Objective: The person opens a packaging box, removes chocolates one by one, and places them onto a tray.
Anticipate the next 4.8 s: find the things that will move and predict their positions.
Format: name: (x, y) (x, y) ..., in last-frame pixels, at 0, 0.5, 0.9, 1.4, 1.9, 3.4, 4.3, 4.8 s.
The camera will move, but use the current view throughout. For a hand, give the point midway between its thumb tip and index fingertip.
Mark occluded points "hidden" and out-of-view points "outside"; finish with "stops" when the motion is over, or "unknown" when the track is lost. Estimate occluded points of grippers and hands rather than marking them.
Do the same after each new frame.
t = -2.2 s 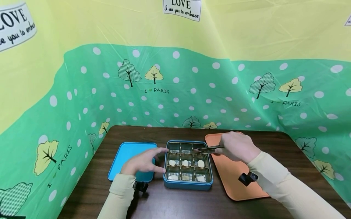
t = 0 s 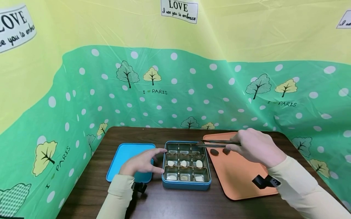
metal tongs: (217, 144) (230, 141) (241, 142) (251, 147) (254, 150) (254, 149) (215, 146) (198, 152)
brown triangular chocolate: (201, 144) (212, 141) (222, 141) (233, 145) (237, 148) (238, 151) stops
right hand: (233, 151) (246, 146) (258, 146) (268, 152) (273, 156) (269, 154) (233, 153) (220, 155)

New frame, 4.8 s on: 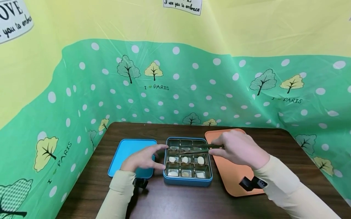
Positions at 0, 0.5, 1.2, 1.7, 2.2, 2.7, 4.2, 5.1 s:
metal tongs: (200, 149) (189, 154) (184, 155) (183, 156) (183, 156) (184, 156) (195, 149) (229, 146)
white triangular chocolate: (172, 159) (172, 159) (172, 159) (172, 159) (172, 159) (172, 158) (177, 148) (207, 143)
right hand: (223, 153) (206, 155) (202, 158) (199, 160) (199, 160) (204, 160) (221, 153) (248, 151)

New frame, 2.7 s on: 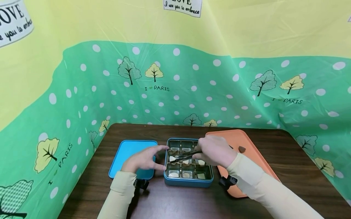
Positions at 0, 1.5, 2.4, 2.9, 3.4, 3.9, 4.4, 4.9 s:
metal tongs: (185, 156) (196, 149) (229, 147) (242, 156) (243, 161) (242, 162) (242, 162) (245, 158)
white triangular chocolate: (172, 159) (178, 148) (207, 143) (221, 151) (222, 158) (222, 160) stops
right hand: (204, 161) (221, 153) (248, 151) (261, 161) (261, 166) stops

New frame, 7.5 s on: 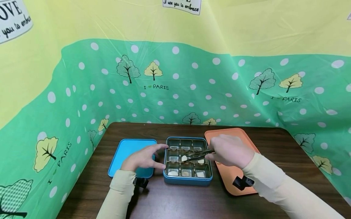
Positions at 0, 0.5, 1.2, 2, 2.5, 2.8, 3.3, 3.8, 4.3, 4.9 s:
metal tongs: (199, 156) (198, 156) (197, 156) (199, 154) (202, 152) (208, 150) (224, 145) (241, 149) (249, 157) (250, 158)
white oval chocolate: (184, 158) (184, 158) (184, 158) (185, 155) (186, 153) (190, 150) (204, 144) (221, 147) (229, 156) (231, 158)
right hand: (218, 161) (217, 162) (215, 161) (218, 162) (220, 159) (229, 157) (244, 155) (257, 155) (267, 163) (268, 165)

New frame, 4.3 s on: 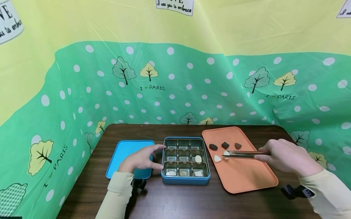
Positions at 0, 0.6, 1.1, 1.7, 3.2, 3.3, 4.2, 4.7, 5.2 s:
metal tongs: (245, 155) (246, 156) (247, 152) (230, 150) (208, 154) (208, 155) (209, 155) (211, 155) (212, 155)
right hand: (262, 160) (264, 162) (265, 157) (246, 154) (226, 161) (225, 161) (226, 162) (230, 161) (232, 161)

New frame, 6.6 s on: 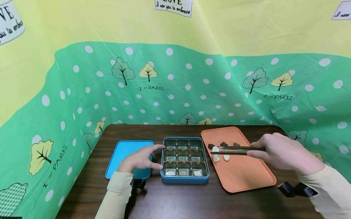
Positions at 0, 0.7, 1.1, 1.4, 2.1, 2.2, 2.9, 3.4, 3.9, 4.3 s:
metal tongs: (236, 150) (255, 153) (257, 156) (257, 155) (257, 156) (258, 155) (250, 150) (228, 152) (202, 157) (189, 161)
white round chocolate: (216, 150) (236, 153) (239, 156) (239, 156) (239, 156) (239, 157) (239, 157) (239, 157) hidden hidden
right hand: (254, 154) (276, 156) (277, 158) (276, 158) (276, 158) (278, 158) (268, 153) (244, 156) (220, 158) (211, 162)

